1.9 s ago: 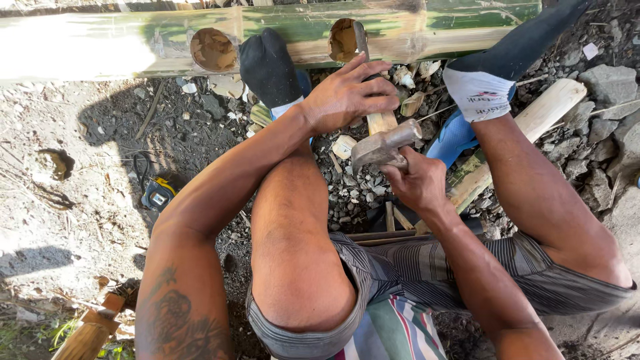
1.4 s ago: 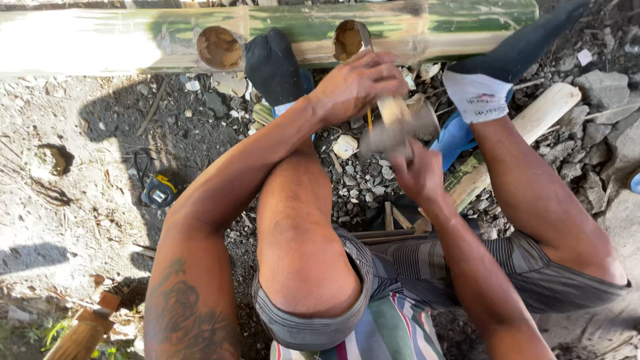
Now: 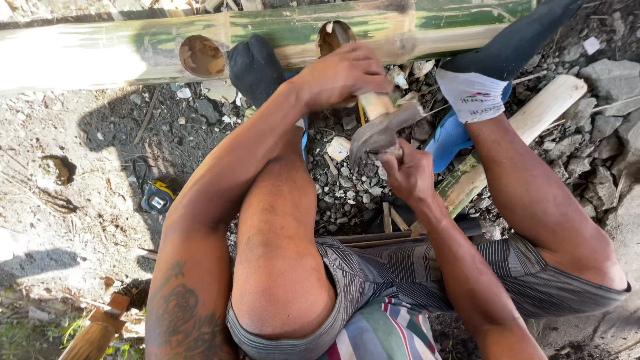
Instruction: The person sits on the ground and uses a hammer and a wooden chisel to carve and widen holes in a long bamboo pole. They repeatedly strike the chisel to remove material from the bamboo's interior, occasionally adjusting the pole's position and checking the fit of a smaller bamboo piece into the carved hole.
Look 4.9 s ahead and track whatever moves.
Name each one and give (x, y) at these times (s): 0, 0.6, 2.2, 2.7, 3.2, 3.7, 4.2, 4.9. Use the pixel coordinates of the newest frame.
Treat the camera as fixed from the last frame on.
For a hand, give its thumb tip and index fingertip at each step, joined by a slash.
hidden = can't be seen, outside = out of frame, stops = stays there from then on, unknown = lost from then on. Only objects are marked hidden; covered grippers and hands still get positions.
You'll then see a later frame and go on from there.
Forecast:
claw hammer: (390, 138) (384, 172) (419, 128) (421, 115) (429, 69) (344, 28) (359, 36) (412, 29)
wooden-handled chisel: (365, 85) (320, 92) (327, 24) (324, 26) (320, 28) (317, 29) (333, 40) (284, 26)
left hand: (370, 103)/(394, 101) (312, 102)/(337, 93) (318, 4)/(319, 5) unknown
right hand: (390, 158)/(394, 171) (375, 184)/(382, 180) (409, 144)/(416, 143) (411, 133)/(419, 136) (418, 92)/(432, 80) (356, 46)/(384, 9) (367, 67)/(392, 47) (401, 59)/(424, 50)

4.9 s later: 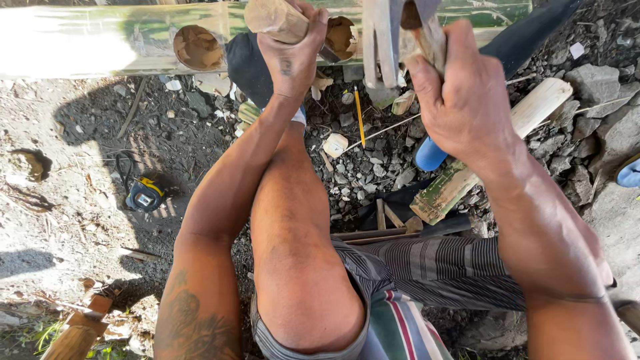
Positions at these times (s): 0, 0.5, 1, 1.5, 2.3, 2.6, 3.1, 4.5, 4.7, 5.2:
claw hammer: (425, 35) (324, 52) (350, 73) (382, 82) (472, 66) (440, 41) (444, 83) (417, 66) (382, 77) (382, 77)
wooden-handled chisel: (288, 26) (293, 30) (315, 48) (337, 66) outside (370, 30) (350, 51) (225, 102) (226, 112) (239, 138)
left hand: (321, 17)/(311, 23) (334, 31)/(328, 25) (357, 50)/(346, 32) (362, 71)/(360, 35) (384, 7)/(375, 5) (395, 37)/(389, 12) (370, 57)/(360, 30) (242, 105)/(213, 81) (242, 119)/(216, 105) (241, 50)/(227, 32)
right hand: (413, 64)/(436, 56) (339, 51)/(363, 13) (360, 78)/(383, 52) (387, 96)/(404, 86) (440, 89)/(456, 92) (423, 69)/(449, 58) (407, 77)/(435, 64) (401, 51)/(416, 30) outside outside

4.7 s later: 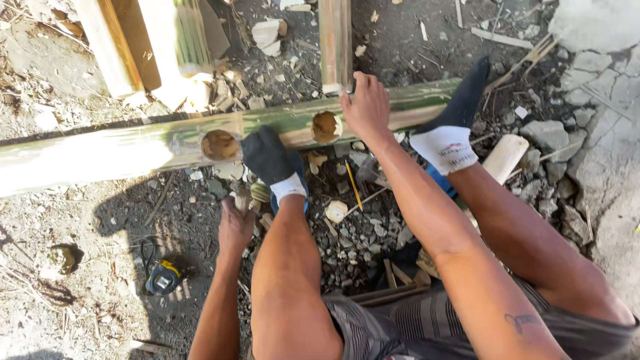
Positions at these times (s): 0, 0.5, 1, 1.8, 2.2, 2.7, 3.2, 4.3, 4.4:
claw hammer: (368, 172) (368, 172) (368, 172) (409, 165) outside hidden hidden (379, 172) (385, 173)
wooden-handled chisel: (241, 203) (251, 234) stops
short bamboo tube: (336, 45) (334, 24) (358, 119) (314, 229) (341, 203) (364, 180) (368, 188) (396, 191) (409, 186)
left hand: (253, 209)/(232, 199) (257, 156)/(247, 145) (357, 76)/(340, 37) (327, 195)/(319, 150) unknown
right hand: (344, 98)/(358, 76) (339, 78)/(341, 69) (356, 213)/(378, 167) (403, 169)/(409, 161) (610, 156)/(586, 151) (565, 163)/(568, 157) (547, 162)/(562, 154) (371, 180)/(383, 170) (376, 178)/(389, 168)

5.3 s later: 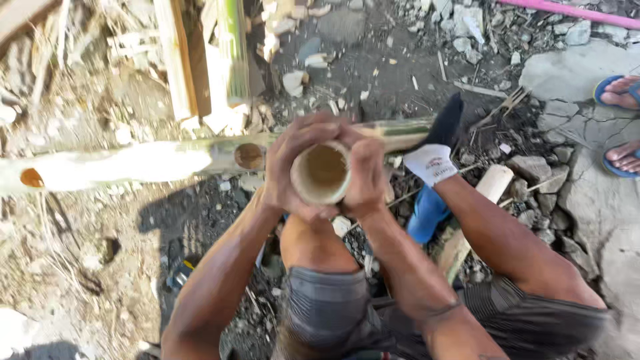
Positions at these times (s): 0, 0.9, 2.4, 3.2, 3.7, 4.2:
claw hammer: hidden (377, 213) (392, 211) (423, 223) (386, 236) (371, 226)
wooden-handled chisel: (262, 252) hidden (316, 110) (357, 178) (352, 180) (348, 174)
short bamboo tube: (322, 172) (496, 149) hidden hidden hidden hidden
left hand: (356, 209)/(349, 125) (385, 79)/(393, 74) (323, 119)/(316, 102) (364, 186)/(378, 190) (360, 188)/(371, 191) (350, 185)/(365, 182)
right hand: (384, 146)/(356, 124) (425, 139)/(441, 96) (384, 214)/(389, 212) (414, 225)/(419, 227) (389, 240)/(393, 245) (370, 235)/(381, 234)

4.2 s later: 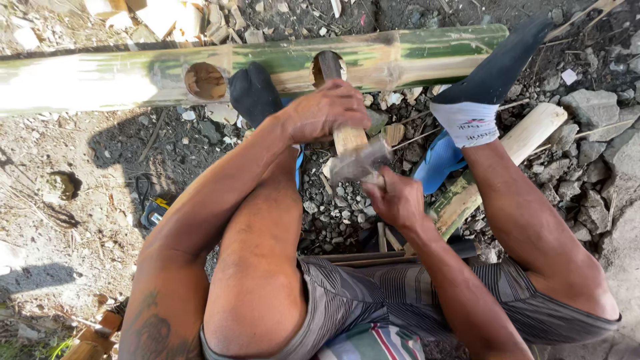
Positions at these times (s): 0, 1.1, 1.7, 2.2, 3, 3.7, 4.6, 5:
claw hammer: (368, 170) (363, 149) (370, 172) (347, 205) (385, 168) (393, 161) (382, 226) (358, 126)
wooden-handled chisel: (342, 108) (335, 103) (335, 109) (328, 100) (326, 95) (336, 102) (338, 99) (335, 86)
left hand: (344, 125)/(365, 124) (331, 119)/(346, 114) (339, 118)/(356, 113) (331, 116)/(348, 108) (334, 111)/(341, 91) (338, 113)/(352, 116) (333, 103)/(357, 107) (332, 102)/(360, 89)
right hand: (364, 192)/(378, 189) (359, 171)/(373, 160) (369, 178)/(378, 180) (352, 192)/(365, 179) (379, 183)/(390, 177) (387, 176)/(396, 180) (363, 191)/(385, 194) (361, 151)/(377, 147)

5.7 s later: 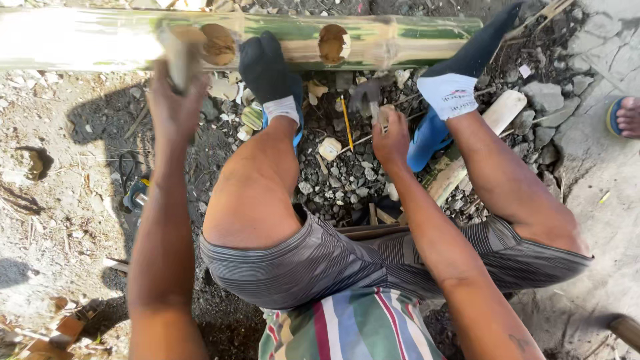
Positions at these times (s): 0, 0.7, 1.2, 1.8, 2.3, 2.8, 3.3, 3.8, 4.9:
wooden-handled chisel: (180, 58) (229, 150) (230, 146) (231, 141) stops
long green bamboo pole with holes: (242, 41) (242, 41) (242, 41) (242, 41) (242, 41) (197, 21) (202, 18) (232, 42) outside
yellow pencil: (347, 124) (331, 158) (333, 172) (336, 158) stops
left hand: (204, 83)/(178, 62) (238, 163)/(220, 150) (255, 168)/(231, 152) (246, 159)/(213, 144) (189, 89)/(149, 86) (115, 7)/(108, 56) outside/(92, 10) (70, 32)/(93, 40) outside
right hand: (374, 124)/(378, 116) (340, 178)/(341, 173) (322, 177)/(324, 174) (345, 125)/(352, 124) (405, 47)/(399, 58) outside/(382, 22) (401, 14)/(393, 27) (395, 22)/(392, 55) outside

